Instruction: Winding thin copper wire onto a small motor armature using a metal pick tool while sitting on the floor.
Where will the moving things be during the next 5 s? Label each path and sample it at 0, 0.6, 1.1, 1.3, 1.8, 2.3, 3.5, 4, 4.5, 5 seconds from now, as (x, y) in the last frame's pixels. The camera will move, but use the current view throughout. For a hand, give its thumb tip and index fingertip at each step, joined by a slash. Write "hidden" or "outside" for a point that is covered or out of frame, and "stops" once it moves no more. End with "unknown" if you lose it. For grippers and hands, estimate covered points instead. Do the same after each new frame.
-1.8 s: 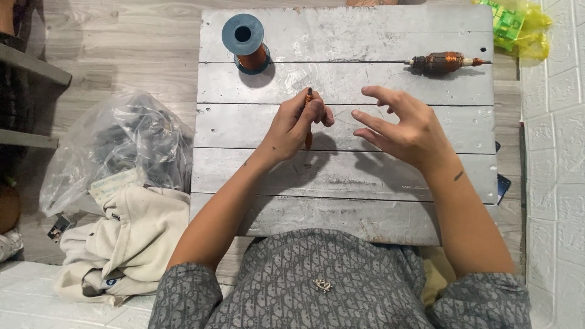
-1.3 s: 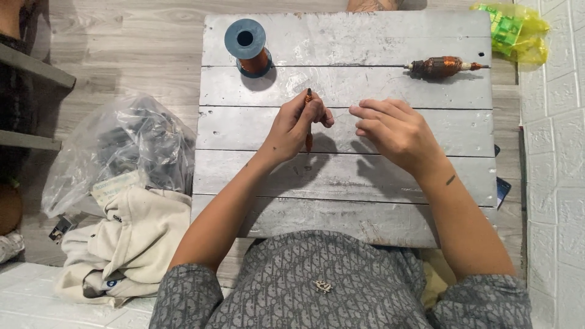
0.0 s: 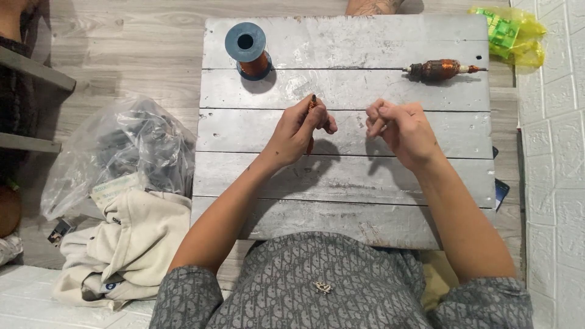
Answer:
thin metal pick wrapped in copper wire: (312, 123) (312, 123) (316, 121) (316, 119) (311, 124) (308, 124) (273, 96) (309, 120) (320, 132) (309, 129)
left hand: (320, 102)/(323, 123) (320, 103)/(324, 123) (326, 111)/(329, 128) (325, 111)/(329, 128) (319, 104)/(325, 121) (313, 98)/(322, 118) (287, 90)/(286, 87) (322, 117)/(312, 108) (336, 131)/(327, 121) (326, 133)/(318, 117)
right hand: (380, 109)/(371, 131) (374, 111)/(371, 94) (375, 99)/(368, 100) (381, 100)/(370, 95) (381, 117)/(380, 118) (387, 130)/(390, 149) (355, 120)/(357, 87) (350, 195)/(335, 183) (340, 143)/(352, 85) (337, 132)/(329, 138)

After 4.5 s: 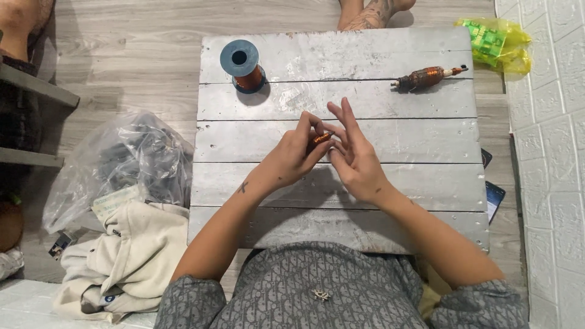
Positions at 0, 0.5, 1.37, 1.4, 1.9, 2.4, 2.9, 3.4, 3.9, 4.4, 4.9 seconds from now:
thin metal pick wrapped in copper wire: (315, 143) (305, 140) (318, 154) (319, 151) (304, 132) (312, 153) (303, 147) (309, 148) (304, 162) (303, 143) (304, 141)
left hand: (330, 141)/(321, 132) (321, 144)/(313, 128) (328, 156)/(324, 154) (328, 153)/(324, 152) (322, 129)/(313, 141) (324, 157)/(322, 154) (319, 153)/(314, 159) (322, 154)/(318, 154) (320, 170)/(316, 175) (318, 146)/(316, 144) (322, 131)/(320, 137)
right hand: (334, 153)/(344, 98) (332, 143)/(324, 148) (336, 143)/(334, 140) (335, 143)/(333, 140) (328, 143)/(326, 141) (327, 153)/(332, 152) (326, 152)/(326, 149) (328, 151)/(327, 149) (330, 151)/(330, 150) (326, 154)/(332, 153) (332, 146)/(334, 145)

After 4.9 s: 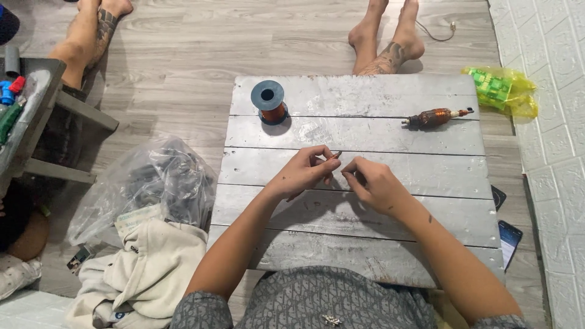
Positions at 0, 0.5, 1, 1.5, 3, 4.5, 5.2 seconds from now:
right hand: (346, 176)/(348, 174) (346, 172)/(349, 169) (346, 170)/(351, 169) (347, 169)/(351, 167) (347, 166)/(349, 168) (346, 164)/(348, 162) (348, 171)/(346, 169)

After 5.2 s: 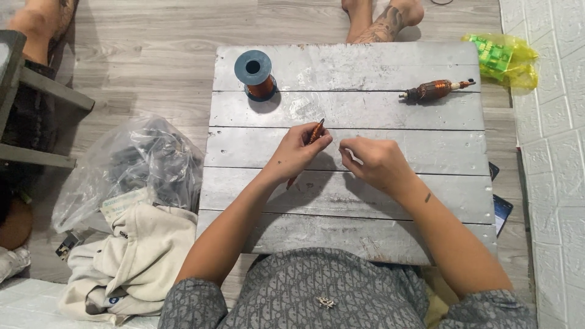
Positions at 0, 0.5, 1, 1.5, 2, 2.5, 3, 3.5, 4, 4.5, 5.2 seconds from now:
thin metal pick wrapped in copper wire: (307, 151) (305, 151) (311, 153) (306, 150) (310, 152) (308, 147) (306, 146) (292, 142) (284, 138) (280, 137) (273, 133)
left hand: (332, 138)/(330, 143) (332, 144)/(333, 143) (338, 147)/(338, 146) (333, 147)/(333, 145) (338, 152)/(335, 153) (334, 146)/(333, 147) (332, 141)/(331, 140) (317, 124)/(316, 130) (303, 113)/(301, 121) (297, 109)/(293, 120) (289, 100)/(288, 113)
right hand: (344, 148)/(341, 147) (349, 141)/(351, 143) (345, 144)/(347, 147) (349, 140)/(351, 141) (343, 144)/(344, 144) (343, 147)/(338, 147) (340, 151)/(347, 151) (350, 138)/(349, 133) (354, 135)/(353, 133) (361, 128)/(357, 127) (370, 123)/(364, 125)

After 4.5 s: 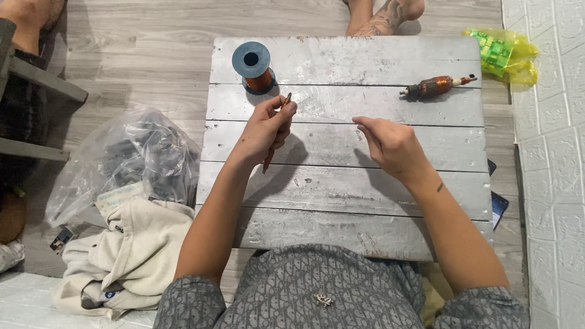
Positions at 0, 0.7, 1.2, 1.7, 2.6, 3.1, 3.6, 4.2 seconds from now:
thin metal pick wrapped in copper wire: (277, 132) (270, 128) (274, 119) (314, 133) (327, 136) (325, 134) (316, 128) (325, 145)
left hand: (295, 103)/(291, 115) (287, 94)/(285, 107) (293, 99)/(292, 114) (332, 132)/(324, 131) (336, 141)/(332, 133) (332, 141)/(329, 136) (325, 131)/(325, 123) (323, 151)/(327, 143)
right hand: (361, 123)/(356, 121) (369, 118)/(363, 119) (364, 128)/(359, 104) (340, 138)/(335, 132) (345, 138)/(341, 144) (338, 140)/(338, 139) (341, 142)/(342, 141) (340, 139)/(344, 138)

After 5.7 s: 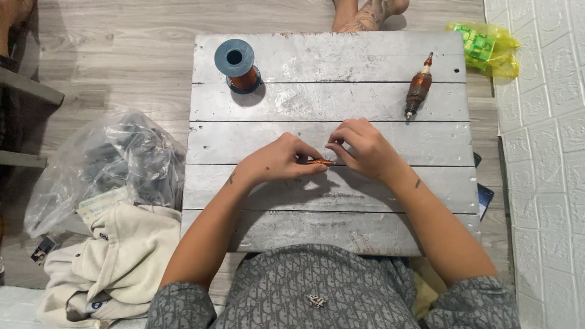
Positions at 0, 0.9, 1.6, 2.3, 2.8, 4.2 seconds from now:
thin metal pick wrapped in copper wire: (311, 162) (319, 159) (330, 144) (321, 149) (320, 149) (314, 144)
copper-wound motor armature: (419, 89) (412, 100) (416, 103) (399, 100) stops
left hand: (324, 167)/(322, 165) (331, 165)/(325, 159) (340, 149)/(333, 145) (336, 154)/(321, 153) (333, 155)/(320, 151) (328, 149)/(315, 145)
right hand: (329, 143)/(330, 140) (336, 134)/(339, 131) (340, 136)/(340, 134) (460, 158)/(484, 146) (456, 129)/(486, 119) (465, 161)/(487, 150)

